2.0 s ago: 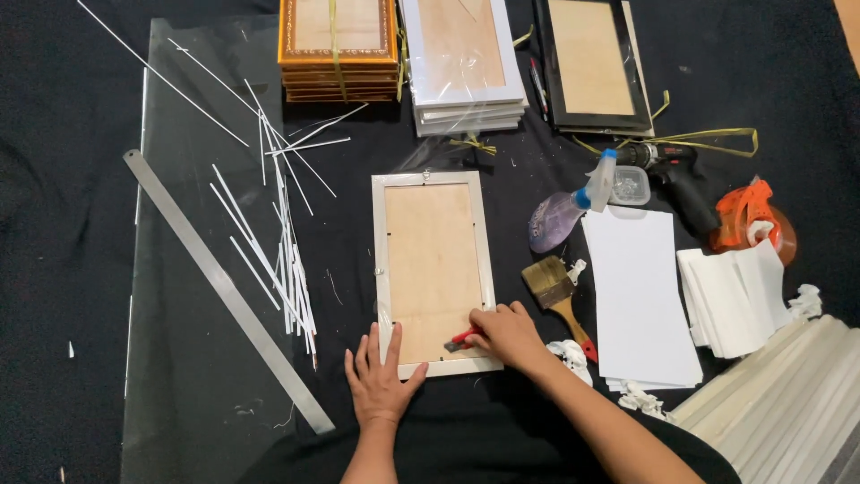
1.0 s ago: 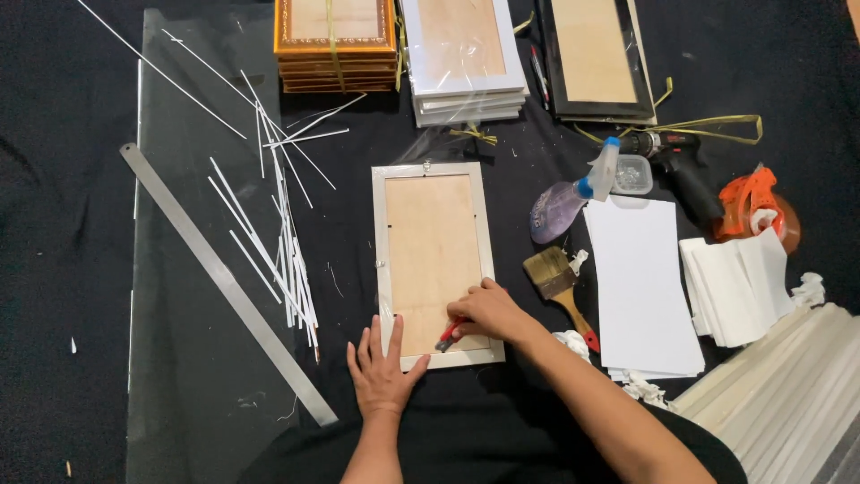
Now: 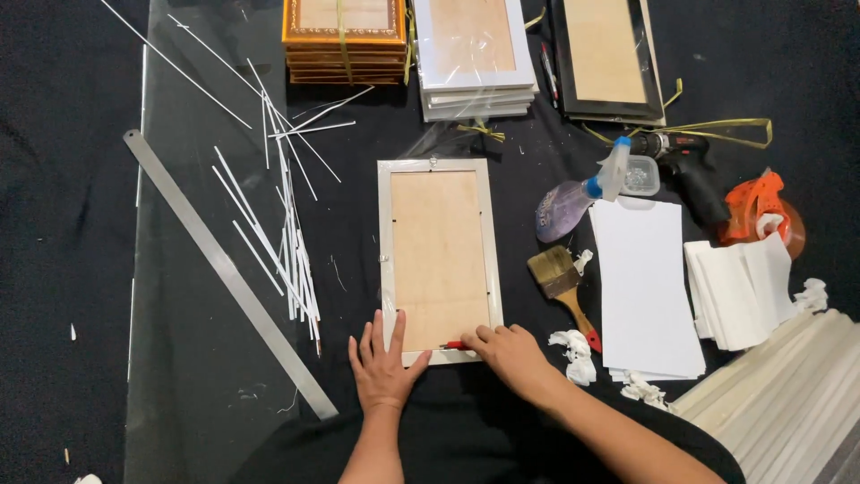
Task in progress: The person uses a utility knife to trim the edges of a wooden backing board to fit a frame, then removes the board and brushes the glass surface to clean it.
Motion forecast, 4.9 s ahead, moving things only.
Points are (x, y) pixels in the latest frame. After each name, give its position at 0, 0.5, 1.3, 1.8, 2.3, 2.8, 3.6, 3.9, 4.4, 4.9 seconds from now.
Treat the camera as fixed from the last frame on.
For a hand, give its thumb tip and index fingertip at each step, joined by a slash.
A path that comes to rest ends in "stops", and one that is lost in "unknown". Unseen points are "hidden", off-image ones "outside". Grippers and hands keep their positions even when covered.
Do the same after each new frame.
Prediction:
red utility knife: (461, 346) (452, 360) (422, 312) (414, 318) (406, 315) (398, 313) (409, 340) (388, 336) (378, 337) (401, 340)
left hand: (429, 351)/(401, 313) (430, 350)/(402, 313) (408, 343)/(378, 313) (408, 344)/(378, 313) (396, 344)/(378, 313) (396, 343)/(378, 314) (402, 347)/(378, 315) (397, 347)/(378, 313) (394, 388)/(379, 355) (399, 345)/(378, 313)
right hand: (487, 350)/(465, 339) (476, 383)/(456, 357) (432, 323)/(423, 303) (417, 332)/(417, 310) (387, 336)/(397, 305) (391, 339)/(398, 307) (404, 339)/(399, 314) (378, 337)/(391, 311) (363, 331)/(383, 306) (400, 330)/(401, 307)

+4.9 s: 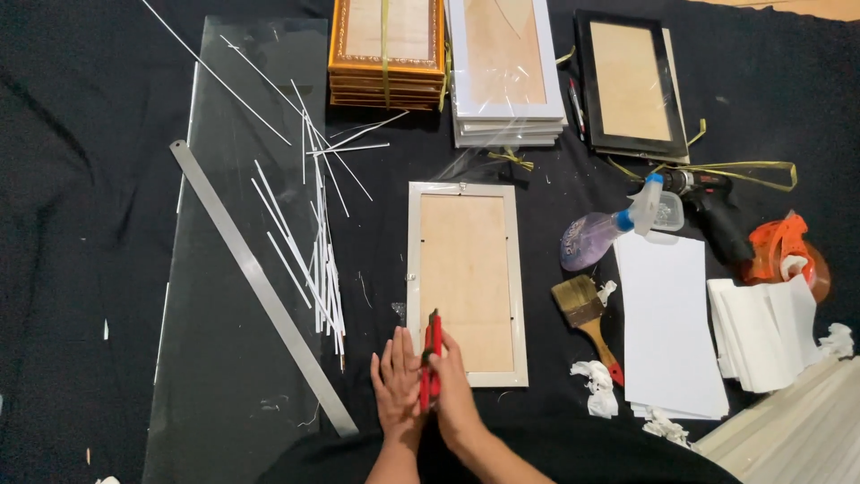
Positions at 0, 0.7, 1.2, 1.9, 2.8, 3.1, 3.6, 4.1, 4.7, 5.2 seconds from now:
red utility knife: (431, 360) (447, 248) (445, 243) (446, 242) (440, 251) (415, 258) (400, 248) (459, 235) (519, 367) (550, 357)
right hand: (432, 351)/(431, 327) (453, 253)/(451, 248) (454, 247)/(450, 243) (448, 249)/(449, 240) (429, 250)/(435, 237) (406, 258)/(414, 244) (374, 267)/(395, 249) (461, 234)/(462, 224) (516, 381)/(504, 357) (554, 352)/(544, 384)

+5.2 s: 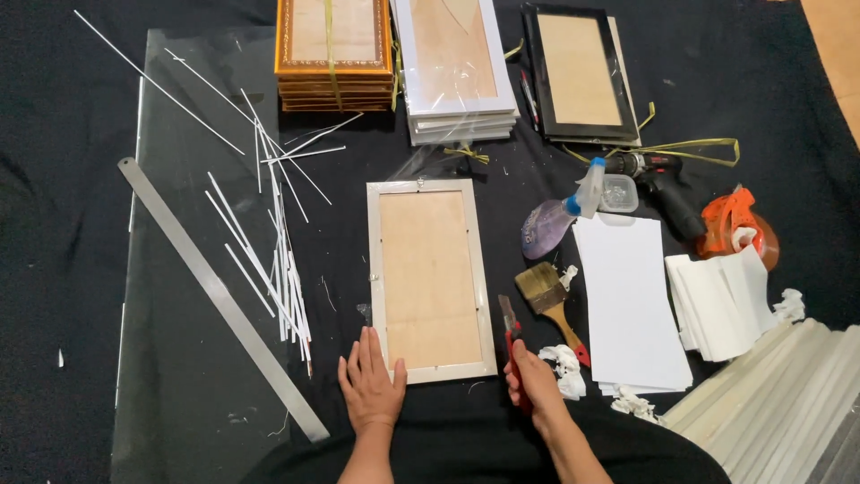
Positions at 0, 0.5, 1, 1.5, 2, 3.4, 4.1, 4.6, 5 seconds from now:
red utility knife: (513, 344) (493, 350) (482, 359) (495, 354) (494, 354) hidden hidden hidden hidden
wooden backing board: (429, 278) (429, 278) (429, 278) (429, 278) (429, 278) (438, 268) (438, 283) (461, 245) (491, 152)
left hand: (399, 361)/(371, 330) (400, 361)/(371, 330) (400, 361)/(372, 330) (402, 360)/(371, 330) (403, 361)/(372, 330) (416, 366)/(371, 330) (404, 360)/(371, 330) stops
right hand: (517, 338)/(509, 371) (494, 364)/(499, 337) (484, 379)/(490, 338) (497, 362)/(492, 338) (496, 364)/(492, 340) (493, 312)/(499, 328) (503, 316)/(502, 335) (510, 300)/(506, 317) (510, 217)/(505, 238)

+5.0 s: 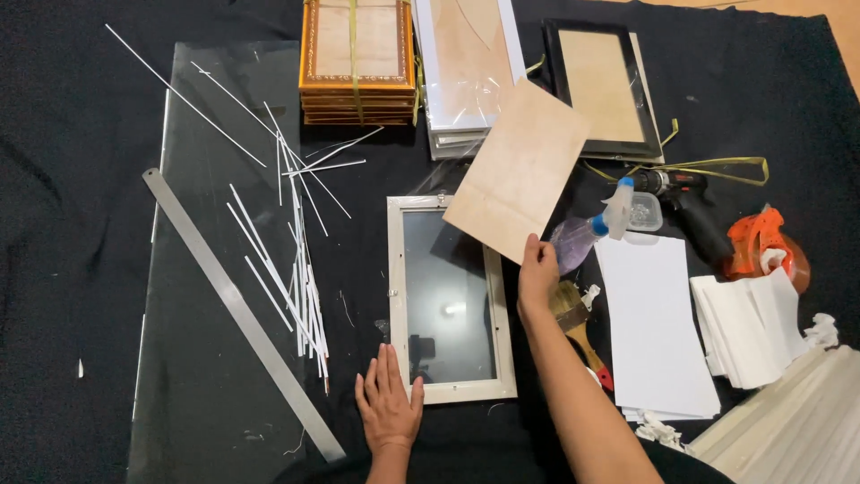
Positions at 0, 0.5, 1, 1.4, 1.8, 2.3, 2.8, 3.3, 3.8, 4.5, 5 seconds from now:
red utility knife: hidden (479, 369) (464, 388) (539, 329) (530, 343) stops
wooden backing board: (516, 171) (376, 256) (333, 283) stops
right hand: (534, 236)/(527, 257) (429, 310)/(431, 323) (392, 360)/(407, 359) (535, 345)/(544, 323) (519, 307)/(519, 298) (494, 294)/(484, 268) (476, 269)/(451, 244) (456, 262)/(417, 247) (463, 277)/(430, 268) (440, 278)/(421, 261) (430, 276)/(408, 265)

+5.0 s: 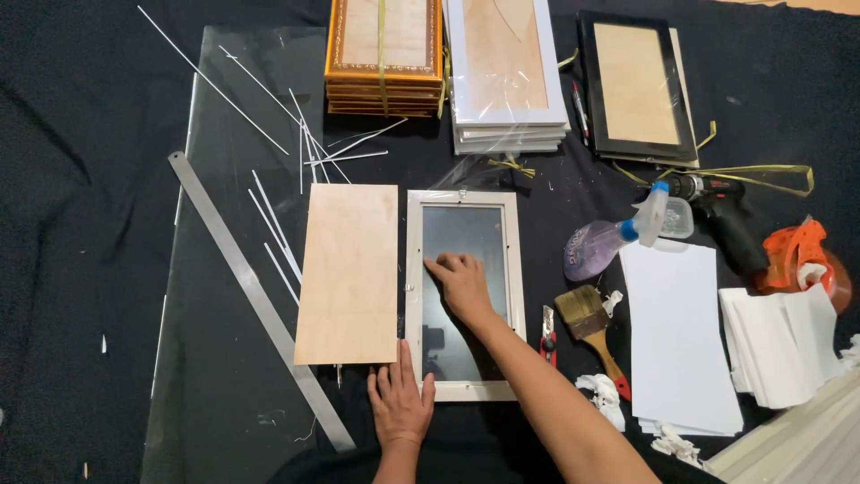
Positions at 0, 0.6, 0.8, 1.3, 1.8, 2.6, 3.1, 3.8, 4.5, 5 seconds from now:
left hand: (430, 376)/(402, 342) (430, 376)/(402, 343) (430, 375)/(402, 342) (430, 375)/(403, 343) (431, 374)/(402, 342) (430, 373)/(403, 342) (428, 374)/(402, 342) (428, 375)/(402, 344) (407, 380)/(414, 373) (421, 363)/(403, 342)
right hand: (448, 272)/(426, 260) (443, 311)/(426, 301) (447, 322)/(425, 312) (443, 304)/(429, 297) (445, 303)/(439, 308) (482, 326)/(478, 314) (455, 346)/(445, 336) (447, 331)/(440, 320) (473, 326)/(470, 332) (496, 296)/(505, 299)

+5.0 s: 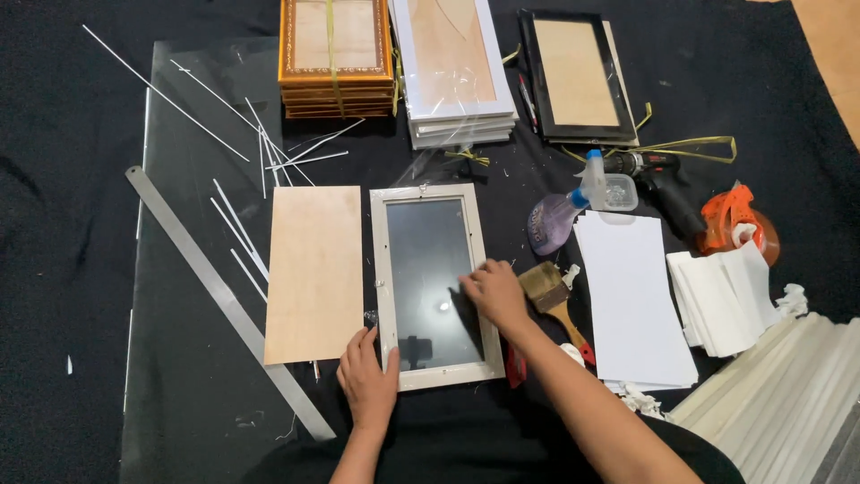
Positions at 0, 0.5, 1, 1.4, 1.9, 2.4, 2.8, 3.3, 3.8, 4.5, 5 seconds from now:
wooden paintbrush with red tip: (556, 307) (556, 307) (556, 307) (556, 307) (562, 291) (474, 208) (439, 199) (444, 217) (426, 215) (399, 210) (386, 262)
left hand: (394, 350)/(375, 331) (397, 351)/(361, 324) (394, 348)/(359, 322) (394, 348)/(367, 325) (401, 353)/(367, 323) (397, 348)/(372, 331) (394, 348)/(377, 332) (393, 347)/(377, 332) (395, 347)/(377, 327) stops
right hand: (460, 280)/(470, 282) (394, 259)/(390, 249) (429, 250)/(429, 255) (534, 267)/(538, 243) (573, 319)/(584, 317) (489, 232)/(491, 216) (452, 217)/(454, 205) (457, 233)/(459, 221) (435, 248)/(430, 236) (415, 224)/(406, 215) (410, 259)/(407, 254)

